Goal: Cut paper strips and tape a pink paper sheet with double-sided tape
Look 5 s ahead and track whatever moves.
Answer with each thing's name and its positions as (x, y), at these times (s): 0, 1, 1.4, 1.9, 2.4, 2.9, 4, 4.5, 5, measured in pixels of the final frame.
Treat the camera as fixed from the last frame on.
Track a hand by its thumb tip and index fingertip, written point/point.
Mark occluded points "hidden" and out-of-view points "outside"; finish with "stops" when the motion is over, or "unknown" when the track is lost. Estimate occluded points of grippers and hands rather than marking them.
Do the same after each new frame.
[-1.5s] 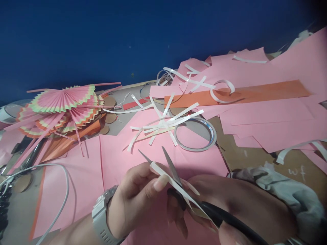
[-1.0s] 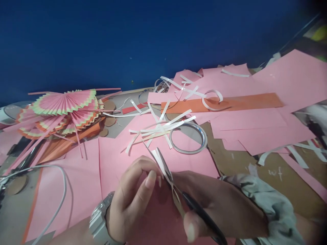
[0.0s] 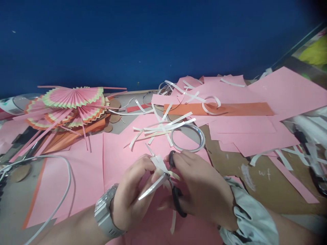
black-handled scissors: (170, 182) (171, 181) (173, 184) (171, 181) (171, 180) (170, 179) (171, 183) (178, 187) (174, 181)
thin cream paper strips: (161, 166) (162, 164) (162, 165) (162, 164) (162, 166) (162, 169) (160, 167) (168, 175) (168, 175)
left hand: (157, 174)/(163, 181) (155, 172)/(164, 178) (159, 171)/(166, 178) (158, 172)/(165, 178) (157, 171)/(164, 178) (156, 169)/(164, 176) (155, 169)/(160, 179) (156, 165)/(159, 177) (156, 157)/(157, 175)
right hand: (166, 190)/(171, 173) (172, 191)/(175, 180) (168, 198)/(173, 181) (167, 196)/(172, 179) (167, 195)/(174, 180) (161, 196)/(175, 180) (155, 212)/(165, 177) (173, 224)/(163, 196) (169, 206)/(174, 202)

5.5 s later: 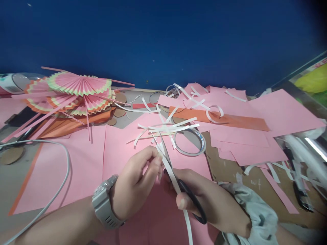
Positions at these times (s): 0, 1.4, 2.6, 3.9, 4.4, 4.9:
black-handled scissors: (175, 178) (172, 173) (173, 174) (171, 171) (172, 172) (173, 168)
thin cream paper strips: (171, 173) (166, 165) stops
left hand: (157, 158)/(159, 172) (158, 156)/(159, 169) (161, 157)/(162, 168) (161, 155)/(160, 171) (160, 155)/(162, 170) (162, 151)/(162, 167)
right hand: (173, 200)/(182, 195) (166, 190)/(171, 198) (164, 194)/(171, 194) (159, 192)/(171, 191) (166, 191)/(166, 194) (164, 181)/(171, 189)

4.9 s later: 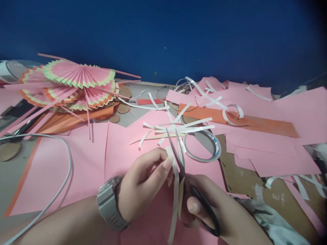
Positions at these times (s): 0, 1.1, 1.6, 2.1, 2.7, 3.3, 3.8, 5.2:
black-handled scissors: (185, 178) (230, 175) (240, 162) (238, 148) (255, 169) (191, 192) (193, 158) (220, 147)
thin cream paper strips: (176, 176) (190, 165) (193, 168) (193, 160) (198, 186) (172, 175) (160, 170) hidden
orange paper sheet: (73, 119) (73, 119) (73, 119) (73, 119) (73, 119) (73, 119) (73, 119) (97, 113)
left hand: (173, 158)/(172, 177) (177, 166)/(176, 168) (186, 175)/(174, 178) (176, 167)/(167, 187) (176, 184)/(161, 203) (170, 217)/(164, 190) (162, 177)/(155, 159) (78, 122)/(86, 110)
right hand: (176, 197)/(181, 202) (233, 199)/(180, 165) (196, 165)/(197, 170) (235, 150)/(236, 146) (258, 175)/(266, 179) (177, 194)/(184, 200) (182, 155)/(184, 152) (195, 148)/(194, 152)

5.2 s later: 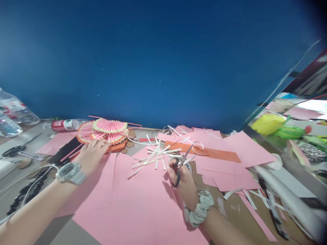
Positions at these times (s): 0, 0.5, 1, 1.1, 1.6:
orange paper sheet: (115, 147) (109, 137) (104, 140) (109, 144) (109, 150)
left hand: (106, 152)/(110, 145) (105, 140)/(101, 142) (100, 139)/(98, 141) (96, 147)/(98, 146) (103, 158)/(105, 158)

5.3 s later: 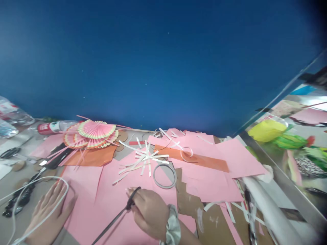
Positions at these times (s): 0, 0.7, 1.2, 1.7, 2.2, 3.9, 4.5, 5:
black-handled scissors: (123, 210) (116, 197) stops
long orange paper strip: (191, 157) (191, 157) (191, 157) (184, 122) (186, 163) (191, 157) (187, 122) (181, 158)
pile of pink paper offcuts: (201, 169) (201, 169) (201, 169) (193, 153) (196, 161) (188, 148) (192, 141) (191, 159)
left hand: (69, 202)/(66, 184) (103, 181)/(102, 168) (102, 161)/(102, 152) (102, 160)/(102, 154) (100, 161)/(103, 154) (100, 160)/(103, 157) stops
right hand: (133, 208)/(126, 191) (140, 186)/(138, 188) (166, 151)/(168, 145) (182, 134)/(185, 130) (174, 173)/(175, 157) (179, 156)/(183, 151) (192, 142)/(195, 138) (171, 182)/(173, 166)

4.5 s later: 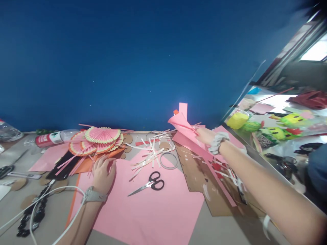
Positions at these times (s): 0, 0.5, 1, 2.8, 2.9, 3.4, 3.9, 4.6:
long orange paper strip: (184, 120) (185, 148) (190, 140) (183, 151) stops
pile of pink paper offcuts: (190, 135) (194, 148) (193, 140) (192, 151) stops
large pink paper sheet: (149, 203) (149, 203) (149, 203) (155, 192) (155, 191) (137, 171) (150, 193) (150, 190)
orange-edged pink sheet: (84, 187) (84, 187) (84, 187) hidden (101, 185) stops
right hand: (191, 135)/(192, 132) (181, 170)/(180, 156) (200, 167)/(192, 152) (156, 236)/(147, 212) (161, 225)/(147, 210) (165, 169)/(159, 169) (156, 235)/(151, 196) (161, 192)/(159, 190)

